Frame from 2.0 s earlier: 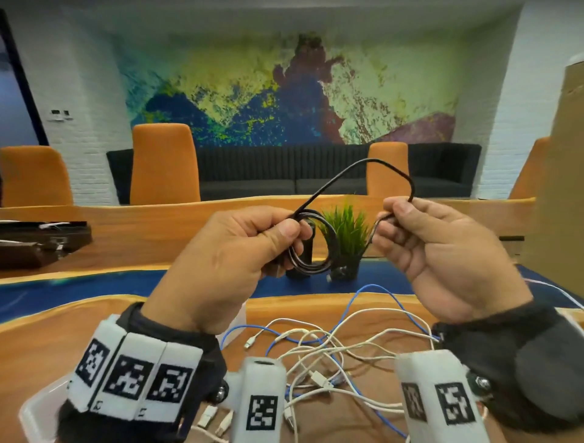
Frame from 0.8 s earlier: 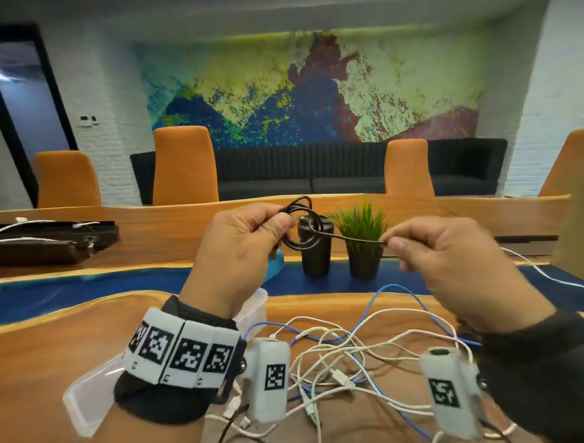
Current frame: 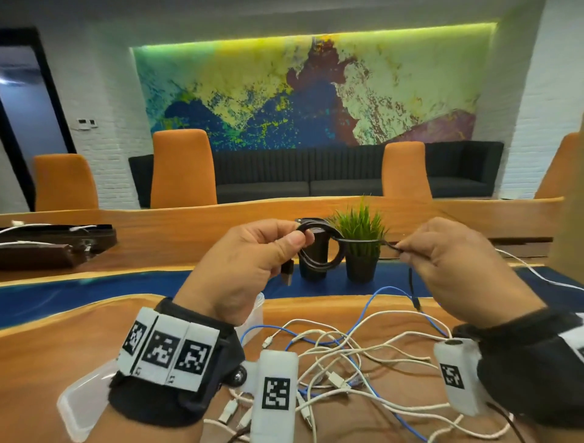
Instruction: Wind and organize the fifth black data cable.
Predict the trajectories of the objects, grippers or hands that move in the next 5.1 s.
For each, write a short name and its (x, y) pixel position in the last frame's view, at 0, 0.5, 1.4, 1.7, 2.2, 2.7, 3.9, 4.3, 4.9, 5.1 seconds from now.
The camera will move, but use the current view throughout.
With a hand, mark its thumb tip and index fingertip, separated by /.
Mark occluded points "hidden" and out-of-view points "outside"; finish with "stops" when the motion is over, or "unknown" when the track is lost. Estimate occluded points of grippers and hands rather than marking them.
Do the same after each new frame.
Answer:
black USB cable: (321, 244) (336, 247) (265, 216) (310, 213) (339, 246) (343, 263) (355, 280) (344, 251) (344, 267) (349, 296)
left hand: (302, 235)/(314, 238) (314, 239)/(330, 237) (249, 218)/(257, 216) (297, 223)/(308, 223) (323, 237)/(331, 243) (338, 244)/(341, 232) (349, 263)/(353, 251) (329, 240)/(329, 230) (339, 271)/(355, 243) (356, 276)/(354, 281)
right hand: (403, 253)/(393, 253) (387, 227)/(372, 223) (343, 294)/(330, 293) (342, 290)/(331, 290) (374, 241)/(365, 243) (343, 265)/(341, 264) (364, 253)/(351, 251) (346, 261)/(346, 283) (374, 252)/(368, 259) (362, 262)/(353, 265)

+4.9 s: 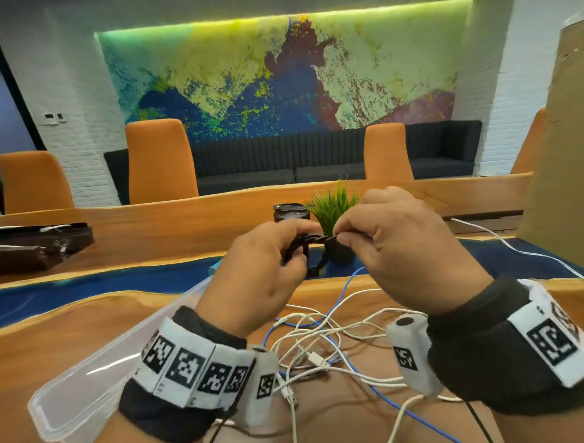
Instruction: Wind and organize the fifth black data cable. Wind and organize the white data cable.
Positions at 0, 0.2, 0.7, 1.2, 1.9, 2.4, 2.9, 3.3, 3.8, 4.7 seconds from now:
black USB cable: (313, 248) (318, 278) (321, 265) (334, 256) (331, 251) (330, 260) (390, 262) (551, 345) (572, 403) outside
white data cable: hidden hidden hidden hidden hidden hidden hidden hidden (303, 352) (348, 6)
left hand: (309, 252)/(324, 224) (324, 256)/(324, 261) (321, 249)/(330, 239) (342, 282)/(347, 217) (326, 246)/(322, 243) (312, 249)/(318, 252) (330, 292)/(327, 293) (312, 388)/(307, 356) (303, 355)/(294, 365) (223, 145)/(237, 163)
right hand: (340, 231)/(336, 238) (328, 241)/(321, 246) (333, 240)/(331, 243) (343, 244)/(336, 247) (329, 266)/(331, 262) (338, 259)/(316, 244) (394, 258)/(386, 243) (533, 328)/(534, 318) (553, 382)/(564, 372) (358, 1)/(348, 32)

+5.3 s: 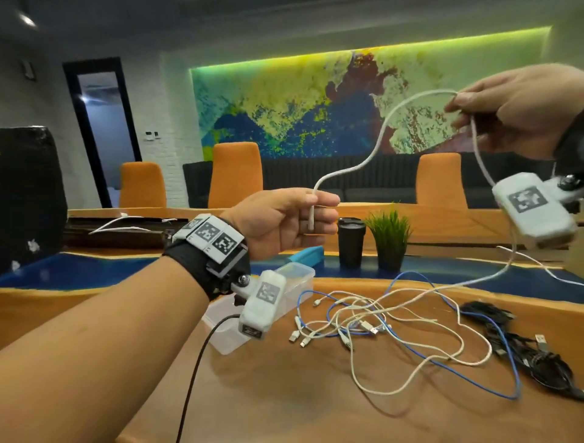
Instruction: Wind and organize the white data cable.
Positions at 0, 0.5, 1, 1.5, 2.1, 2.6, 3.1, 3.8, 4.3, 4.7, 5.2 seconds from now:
white data cable: (447, 93) (424, 149) (403, 201) (384, 248) (402, 175) (378, 204) (380, 221) (349, 181) (366, 181) (375, 203) (376, 197)

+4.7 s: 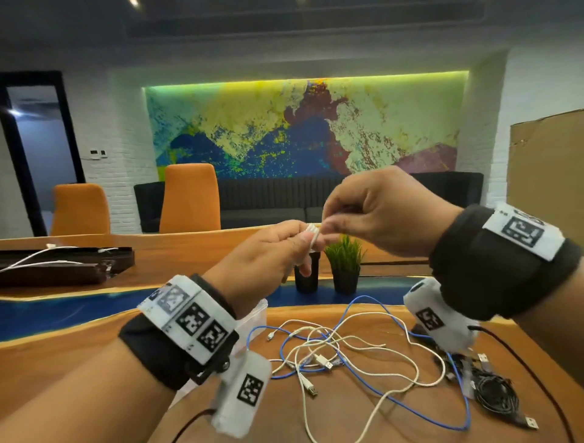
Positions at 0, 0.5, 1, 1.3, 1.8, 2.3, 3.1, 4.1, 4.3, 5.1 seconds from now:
white data cable: (312, 237) (313, 230) (292, 228) (288, 230) (318, 272) (319, 266) (316, 277) (313, 264) (314, 262) (296, 256)
left hand: (312, 233)/(324, 255) (317, 232)/(323, 245) (283, 207)/(293, 219) (291, 218)/(306, 234) (310, 242)/(319, 268) (304, 238)/(310, 246) (308, 265)/(310, 265) (300, 258)/(304, 252) (304, 255)/(307, 249) (285, 249)/(286, 244)
right hand: (321, 225)/(322, 224) (313, 265)/(320, 269) (325, 254)/(321, 264) (301, 296)/(308, 310) (331, 238)/(318, 236) (319, 246)/(312, 254) (319, 257)/(313, 266) (346, 250)/(336, 247) (335, 254)/(323, 249) (347, 257)/(339, 263)

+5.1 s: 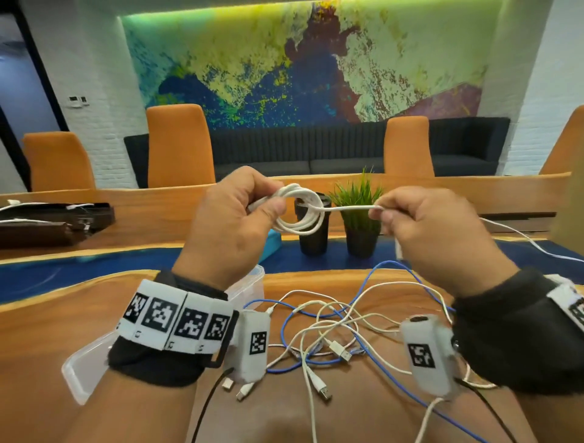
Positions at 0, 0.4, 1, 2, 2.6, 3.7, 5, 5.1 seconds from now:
white data cable: (301, 210) (313, 218) (318, 208) (298, 189) (344, 235) (337, 219) (369, 235) (381, 239)
left hand: (284, 198)/(286, 190) (301, 214)/(302, 210) (297, 212)/(304, 207) (279, 187)/(284, 182) (327, 216)/(336, 213) (320, 205)/(323, 200) (348, 212)/(354, 220) (362, 221)/(360, 224)
right hand: (382, 210)/(369, 220) (427, 160)/(408, 162) (381, 218)/(370, 223) (343, 227)/(324, 220) (333, 244)/(344, 255) (337, 233)/(332, 212) (373, 193)/(364, 203) (372, 197)/(363, 207)

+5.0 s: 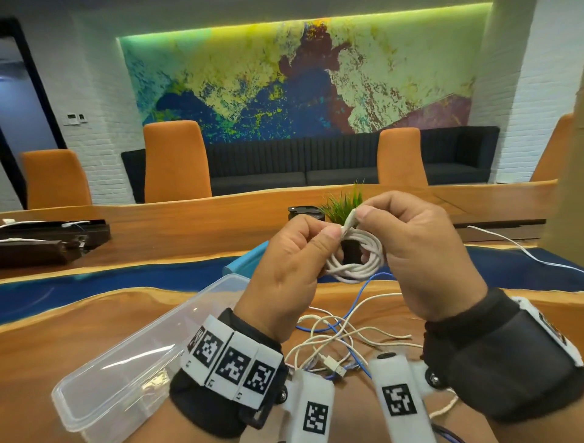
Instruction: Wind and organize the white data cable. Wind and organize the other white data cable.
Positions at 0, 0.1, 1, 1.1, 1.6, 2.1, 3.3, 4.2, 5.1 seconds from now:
white data cable: (354, 254) (366, 258) (339, 261) (336, 261) (431, 281) outside outside stops
second white data cable: hidden hidden hidden hidden hidden (361, 359) (363, 298) (354, 152) (341, 88)
left hand: (337, 229)/(343, 236) (349, 239)/(349, 241) (319, 245)/(323, 248) (324, 249)/(326, 249) (381, 273)/(382, 279) outside (273, 362)/(269, 360) (250, 144)/(285, 146) (319, 58)/(377, 54)
right hand: (359, 210)/(352, 220) (359, 214)/(351, 224) (342, 245)/(332, 239) (340, 245)/(331, 239) (421, 258)/(413, 255) outside (376, 282)/(392, 300) (430, 186)/(424, 206) (408, 89)/(410, 129)

